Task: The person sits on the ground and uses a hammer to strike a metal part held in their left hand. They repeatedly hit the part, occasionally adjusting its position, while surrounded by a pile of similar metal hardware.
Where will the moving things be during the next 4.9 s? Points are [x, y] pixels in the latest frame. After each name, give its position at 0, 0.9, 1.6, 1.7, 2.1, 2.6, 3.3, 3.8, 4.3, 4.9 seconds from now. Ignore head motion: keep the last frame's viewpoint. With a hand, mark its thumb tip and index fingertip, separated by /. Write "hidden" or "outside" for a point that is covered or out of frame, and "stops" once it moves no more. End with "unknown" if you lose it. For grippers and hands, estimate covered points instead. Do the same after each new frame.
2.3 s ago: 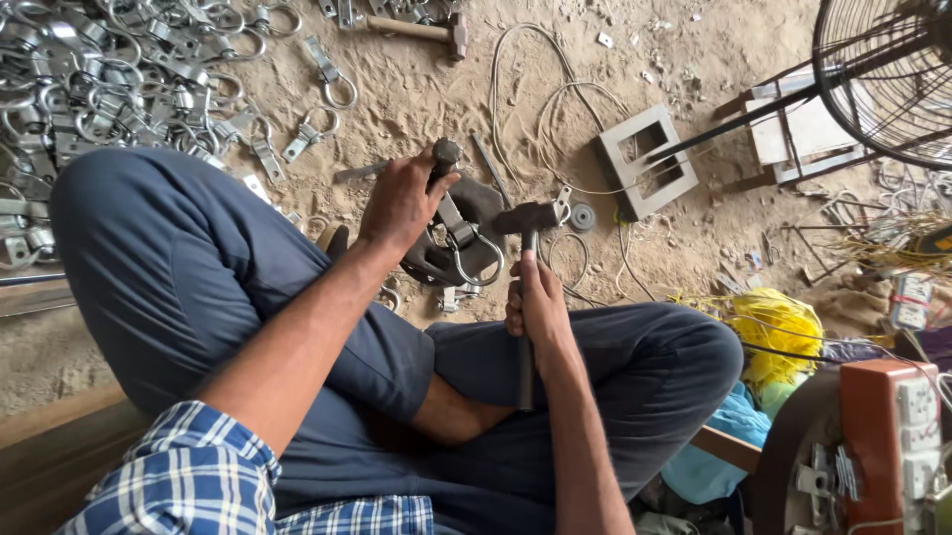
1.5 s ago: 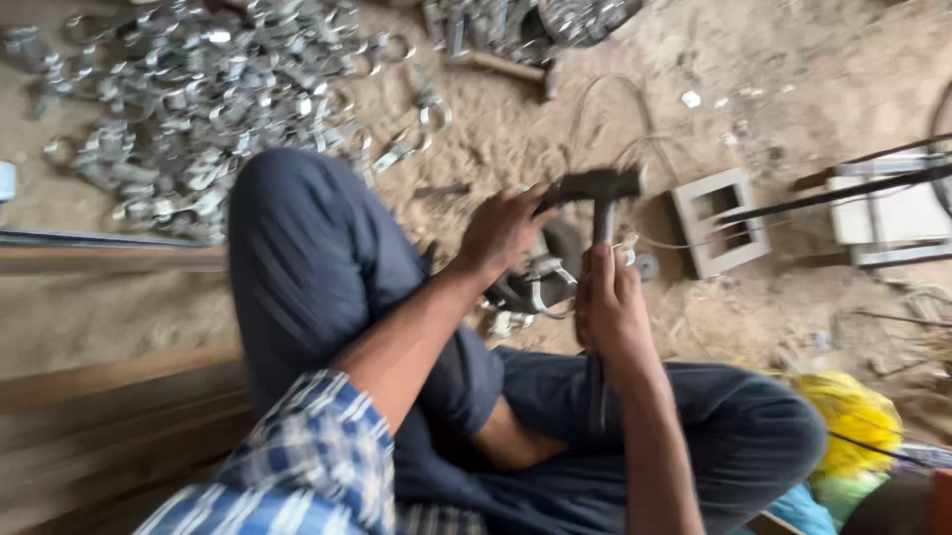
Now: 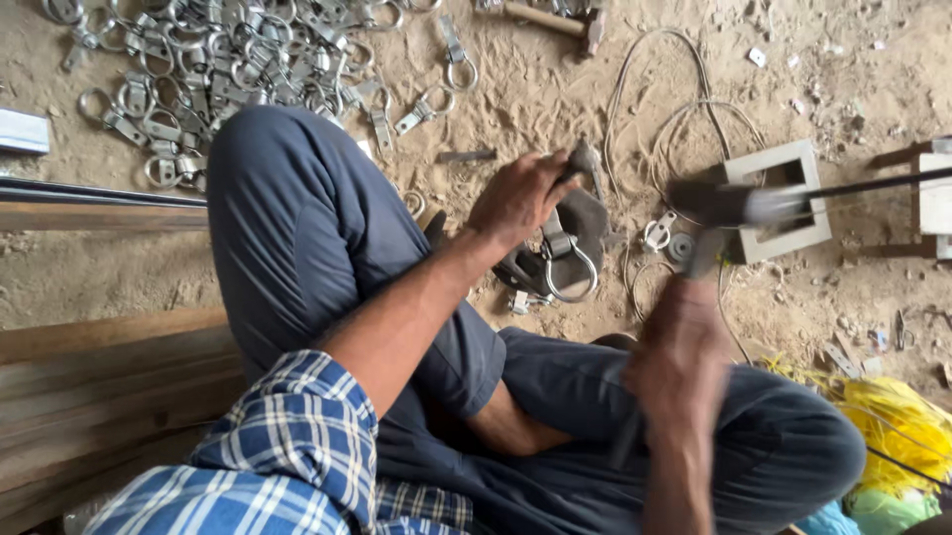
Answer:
steel-handled hammer: [705, 256] [677, 306] [661, 299] [646, 292] [788, 299] [632, 302] [649, 302] [639, 298] [628, 298] [626, 297]
steel punch with mushroomed head: [574, 166] [525, 139] [553, 172] [562, 178] [563, 182] [529, 142] [543, 149] [554, 155] [550, 162] [559, 164]
left hand: [579, 179]/[574, 161] [551, 153]/[538, 157] [563, 185]/[546, 172] [568, 193]/[555, 175] [566, 200]/[553, 177] [558, 161]/[540, 168] [564, 170]/[551, 167] [569, 176]/[560, 170] [567, 179]/[558, 174] [570, 186]/[562, 172]
right hand: [693, 296]/[655, 323] [692, 315]/[652, 325] [664, 305]/[634, 338] [640, 306]/[620, 329] [674, 284]/[673, 276] [649, 313]/[608, 329] [666, 306]/[632, 318] [656, 301]/[622, 314] [637, 301]/[608, 316] [635, 300]/[607, 315]

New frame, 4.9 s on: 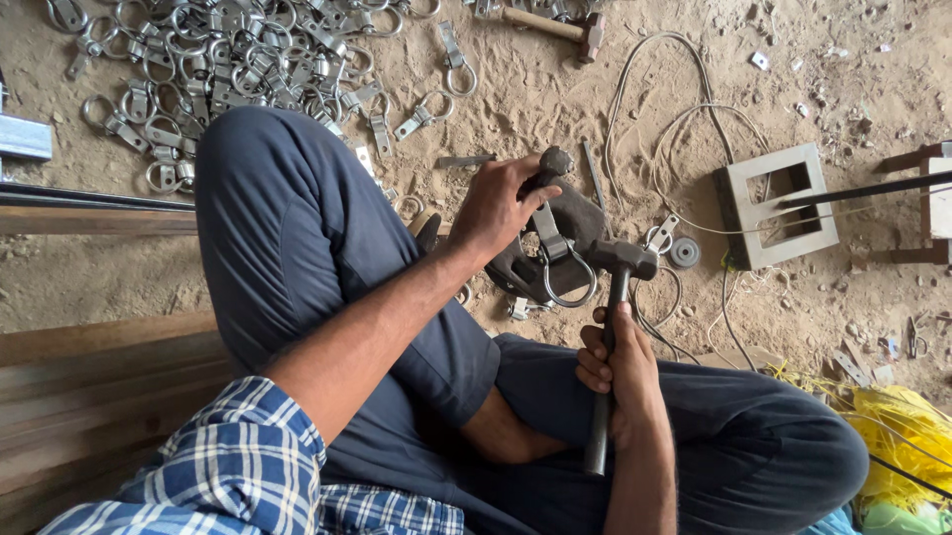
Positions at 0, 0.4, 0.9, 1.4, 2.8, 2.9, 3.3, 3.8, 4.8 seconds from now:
steel punch with mushroomed head: [549, 169] [548, 173] [545, 163] [546, 159] [538, 145] [540, 151] [541, 156] [541, 161] [549, 179]
left hand: [560, 192]/[553, 178] [560, 192]/[554, 179] [556, 185]/[549, 176] [555, 184]/[546, 183] [549, 175]/[539, 169] [550, 179]/[539, 172] [552, 180]/[541, 174] [553, 186]/[543, 173] [556, 196]/[546, 177]

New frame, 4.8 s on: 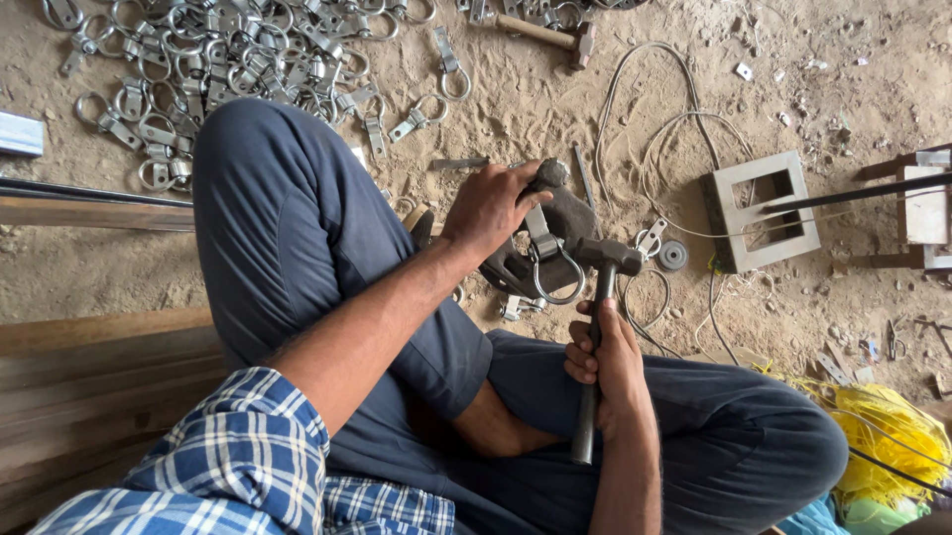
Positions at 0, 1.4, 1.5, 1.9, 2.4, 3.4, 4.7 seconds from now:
steel punch with mushroomed head: [546, 178] [542, 169] [545, 170] [543, 175] [546, 176] [544, 168] [542, 157]

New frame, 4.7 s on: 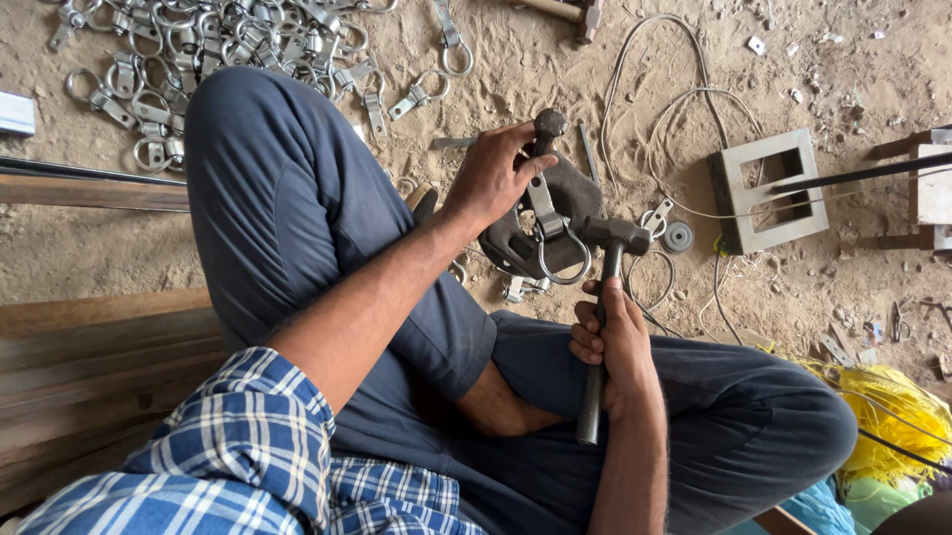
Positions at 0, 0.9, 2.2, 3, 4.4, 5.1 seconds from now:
steel-handled hammer: [608, 279] [608, 279] [604, 275] [654, 234] [627, 272] [665, 274]
steel punch with mushroomed head: [544, 135] [543, 134] [545, 153] [546, 137] [569, 147] [565, 130]
left hand: [556, 162]/[546, 153] [556, 161]/[543, 153] [554, 169]/[545, 156] [560, 158]/[549, 143] [571, 167]/[564, 146] [565, 158]/[559, 143]
right hand: [615, 279]/[586, 291] [614, 278]/[584, 290] [613, 278]/[585, 299] [649, 255]/[621, 277] [624, 288]/[597, 308] [667, 298]/[631, 316]

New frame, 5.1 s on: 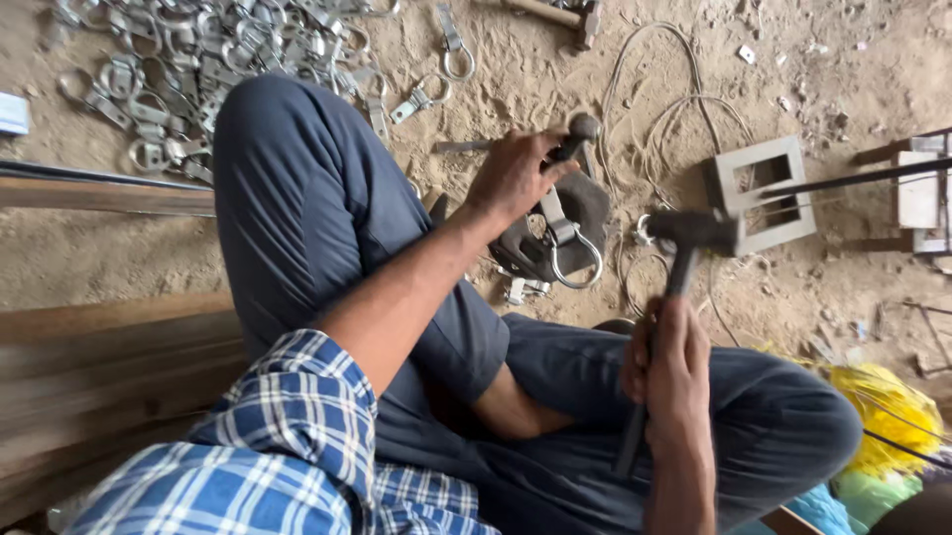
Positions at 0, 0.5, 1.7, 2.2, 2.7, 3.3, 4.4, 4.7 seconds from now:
steel-handled hammer: [678, 279] [663, 307] [610, 192] [655, 288] [647, 268] [638, 272] [630, 272] [630, 271]
steel punch with mushroomed head: [574, 138] [529, 134] [552, 156] [492, 109] [485, 131] [489, 129] [484, 127] [435, 118]
left hand: [575, 166]/[568, 151] [550, 159]/[534, 150] [554, 191]/[546, 164] [507, 126]/[503, 127] [501, 134]/[510, 155] [497, 136]/[497, 147] [498, 136]/[504, 142] [456, 127]/[458, 133]
right hand: [681, 303]/[644, 320] [675, 321]/[634, 332] [597, 224]/[595, 239] [648, 285]/[639, 309] [610, 288]/[624, 274] [606, 293]/[618, 281] stops

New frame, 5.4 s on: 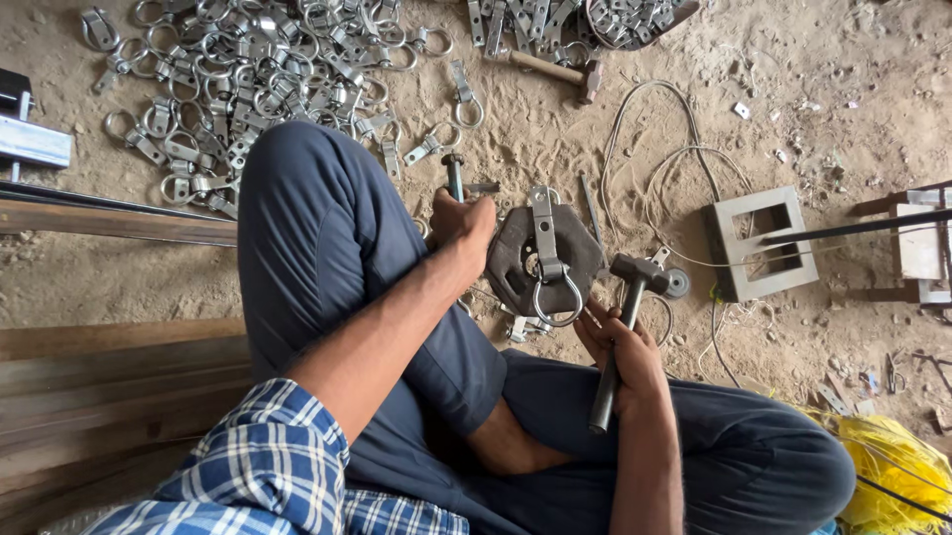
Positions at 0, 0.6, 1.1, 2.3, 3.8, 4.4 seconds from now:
steel-handled hammer: [629, 309] [626, 312] [625, 313] [622, 307] [659, 342] [662, 336]
steel punch with mushroomed head: [454, 177] [472, 174] [448, 176] [555, 196] [560, 181] [526, 180]
left hand: [481, 217]/[469, 204] [490, 217]/[486, 205] [478, 200]/[475, 202] [566, 214]/[561, 203] [566, 198]/[564, 189] [540, 197]/[534, 180]
right hand: [603, 325]/[610, 315] [601, 322]/[608, 315] [598, 328]/[606, 319] [591, 330]/[602, 320] [674, 348]/[634, 357] [681, 343]/[643, 351]

